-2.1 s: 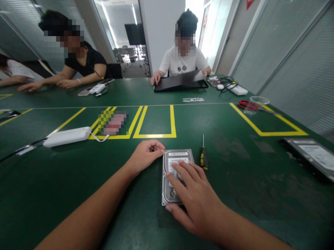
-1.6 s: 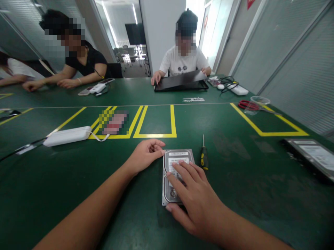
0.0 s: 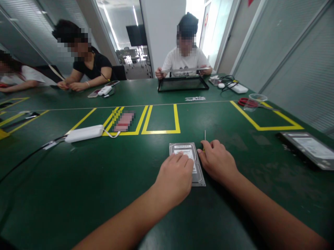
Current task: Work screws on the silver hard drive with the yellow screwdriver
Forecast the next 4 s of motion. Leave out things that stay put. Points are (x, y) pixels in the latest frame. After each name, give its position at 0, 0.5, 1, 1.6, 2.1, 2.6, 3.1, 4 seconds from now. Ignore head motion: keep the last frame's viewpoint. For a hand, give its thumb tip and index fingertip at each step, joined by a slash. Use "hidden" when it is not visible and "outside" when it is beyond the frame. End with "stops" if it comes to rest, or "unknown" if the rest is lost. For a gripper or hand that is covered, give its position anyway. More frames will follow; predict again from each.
yellow and black screwdriver: (205, 144) (206, 145) (207, 143) (208, 125) (171, 117) (170, 123) stops
left hand: (190, 171)/(193, 165) (189, 174)/(194, 164) (200, 193)/(199, 162) (199, 194)/(199, 163) (197, 194)/(202, 166) (197, 194)/(201, 166) stops
right hand: (201, 150)/(203, 145) (202, 150)/(203, 148) (203, 151)/(204, 139) (198, 126)/(198, 118) (166, 113)/(169, 106) (167, 122)/(167, 117) (167, 119)/(169, 113) (167, 120)/(170, 113)

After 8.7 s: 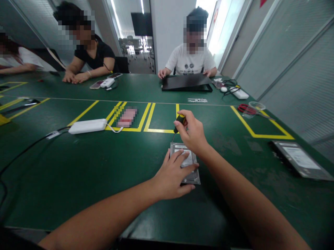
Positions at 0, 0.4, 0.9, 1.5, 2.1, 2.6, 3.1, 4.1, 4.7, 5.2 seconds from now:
right hand: (176, 123)/(177, 114) (176, 123)/(177, 114) (176, 123)/(176, 114) (176, 123)/(176, 114) (176, 123)/(175, 114) (176, 121)/(174, 115) (170, 118)/(171, 115) (172, 116)/(172, 115) stops

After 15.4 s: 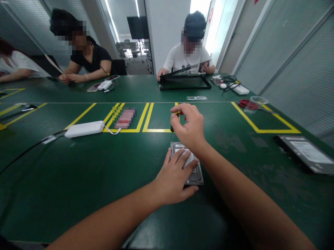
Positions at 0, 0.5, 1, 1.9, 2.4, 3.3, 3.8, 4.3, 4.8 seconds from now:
right hand: (174, 115)/(171, 114) (171, 115)/(170, 112) (168, 116)/(170, 114) (168, 117)/(168, 114) (171, 116)/(169, 113) stops

